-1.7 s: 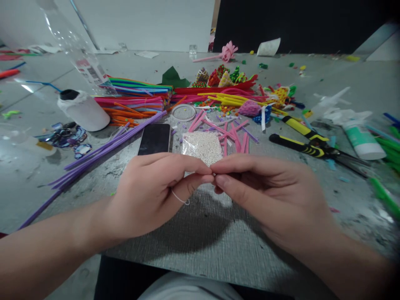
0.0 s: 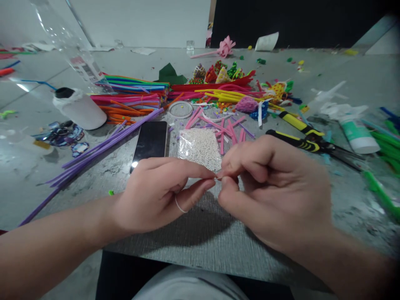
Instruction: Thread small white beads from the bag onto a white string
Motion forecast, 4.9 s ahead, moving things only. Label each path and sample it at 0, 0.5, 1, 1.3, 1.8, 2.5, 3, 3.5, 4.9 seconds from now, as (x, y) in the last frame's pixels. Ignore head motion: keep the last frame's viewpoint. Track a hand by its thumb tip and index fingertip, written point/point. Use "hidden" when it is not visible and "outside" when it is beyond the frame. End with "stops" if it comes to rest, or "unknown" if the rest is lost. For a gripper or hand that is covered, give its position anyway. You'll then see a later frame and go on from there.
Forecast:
white string with beads: (181, 208) (179, 200) (176, 190) (173, 177) (169, 173) (173, 149) (192, 227) (194, 195) (186, 196)
left hand: (211, 184)/(218, 184) (206, 175)/(209, 172) (191, 153)/(187, 163) (187, 147)/(178, 156) (189, 157)/(179, 162) (174, 144)/(172, 139) (222, 215)/(227, 155) (212, 173)/(213, 183) (208, 162)/(206, 175)
right hand: (222, 179)/(262, 187) (209, 171)/(205, 175) (247, 126)/(247, 140) (245, 128)/(248, 145) (321, 77)/(324, 106) (347, 73)/(347, 84) (211, 178)/(216, 182) (210, 179)/(211, 181) (219, 160)/(221, 165)

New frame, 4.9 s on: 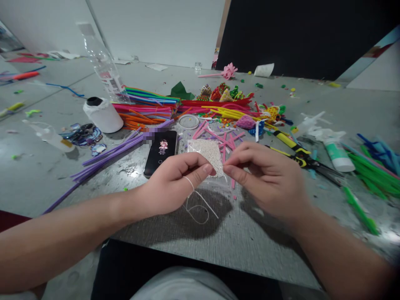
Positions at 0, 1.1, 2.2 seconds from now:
white string with beads: (196, 194) (194, 212) (197, 197)
yellow and black pliers: (302, 157) hidden (269, 149)
left hand: (216, 168)/(213, 179) (209, 182)/(209, 190) (207, 174)/(206, 182)
right hand: (224, 167)/(226, 172) (251, 177)/(236, 170) (265, 149)/(272, 151)

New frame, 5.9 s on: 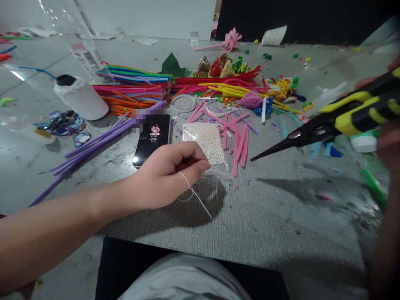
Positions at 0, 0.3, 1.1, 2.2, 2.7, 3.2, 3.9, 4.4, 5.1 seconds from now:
white string with beads: (190, 188) (187, 184) (186, 182) (188, 186) (187, 183) (188, 190) (189, 200) (190, 203) (191, 207)

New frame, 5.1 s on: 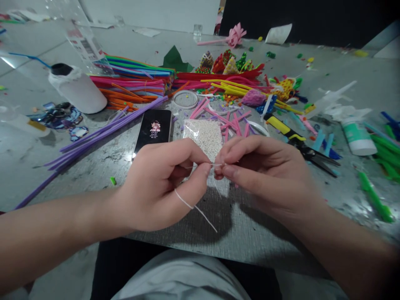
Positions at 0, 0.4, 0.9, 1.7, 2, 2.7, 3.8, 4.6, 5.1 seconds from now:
small white bead: (222, 164) (223, 164) (224, 165) (224, 175) (223, 176) (220, 178) stops
left hand: (208, 172)/(209, 180) (208, 173)/(210, 179) (203, 174)/(207, 179) (210, 183)/(214, 185) (207, 183)/(213, 189) (209, 182)/(209, 184) (211, 186)/(209, 197) stops
right hand: (220, 172)/(229, 162) (220, 169)/(231, 153) (224, 179)/(231, 154) (224, 179)/(253, 190) (227, 178)/(238, 185) (226, 176)/(234, 185) (222, 177)/(222, 182) (220, 179)/(220, 180) (219, 179)/(221, 182)

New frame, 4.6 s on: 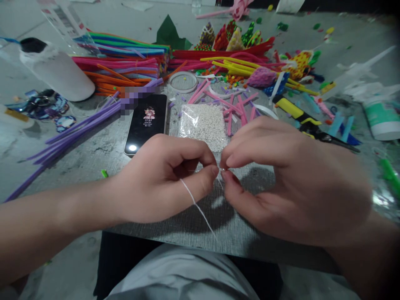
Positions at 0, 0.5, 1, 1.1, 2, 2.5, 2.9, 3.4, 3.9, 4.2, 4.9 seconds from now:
white string with beads: (194, 203) (196, 204) (196, 204) (196, 203) (195, 193) (189, 179) (177, 174) (181, 156) (171, 165) (163, 154) (185, 183)
left hand: (212, 178)/(209, 188) (211, 179)/(208, 188) (212, 184)/(209, 190) (210, 182)/(207, 188) (224, 171)/(214, 180) (214, 156)/(210, 162) (206, 152)/(195, 156) (202, 151)/(192, 159) (191, 165)/(183, 170) (169, 162)/(152, 163) (212, 102)/(227, 139)
right hand: (223, 169)/(223, 171) (222, 170)/(224, 173) (222, 169)/(218, 168) (222, 167)/(213, 162) (227, 168)/(228, 164) (236, 157)/(218, 154) (301, 100)/(319, 115) (289, 88)/(304, 98) (311, 84)/(335, 71) (320, 72)/(349, 70) (209, 146)/(207, 130)

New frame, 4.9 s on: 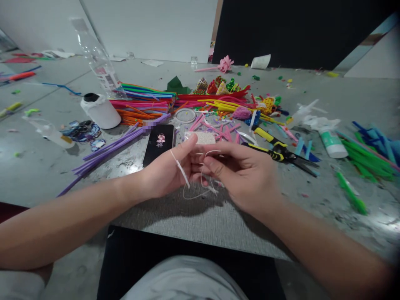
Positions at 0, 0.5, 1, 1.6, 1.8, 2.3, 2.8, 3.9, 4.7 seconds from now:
white string with beads: (189, 182) (190, 174) (189, 174) (194, 181) (198, 190) (196, 183) (193, 188) (190, 176) (191, 177)
left hand: (204, 137)/(215, 156) (208, 147)/(205, 164) (214, 153)/(204, 160) (217, 166)/(212, 174) (223, 180)/(217, 187) (217, 173)/(210, 180) (216, 171)/(212, 177) (206, 157)/(196, 167) (203, 158)/(194, 168)
right hand: (204, 160)/(202, 151) (208, 152)/(212, 136) (217, 153)/(211, 152) (219, 148)/(221, 147) (216, 176)/(219, 172) (218, 174)/(214, 178) (212, 175)/(205, 173) (216, 174)/(216, 173) (214, 183)/(217, 182)

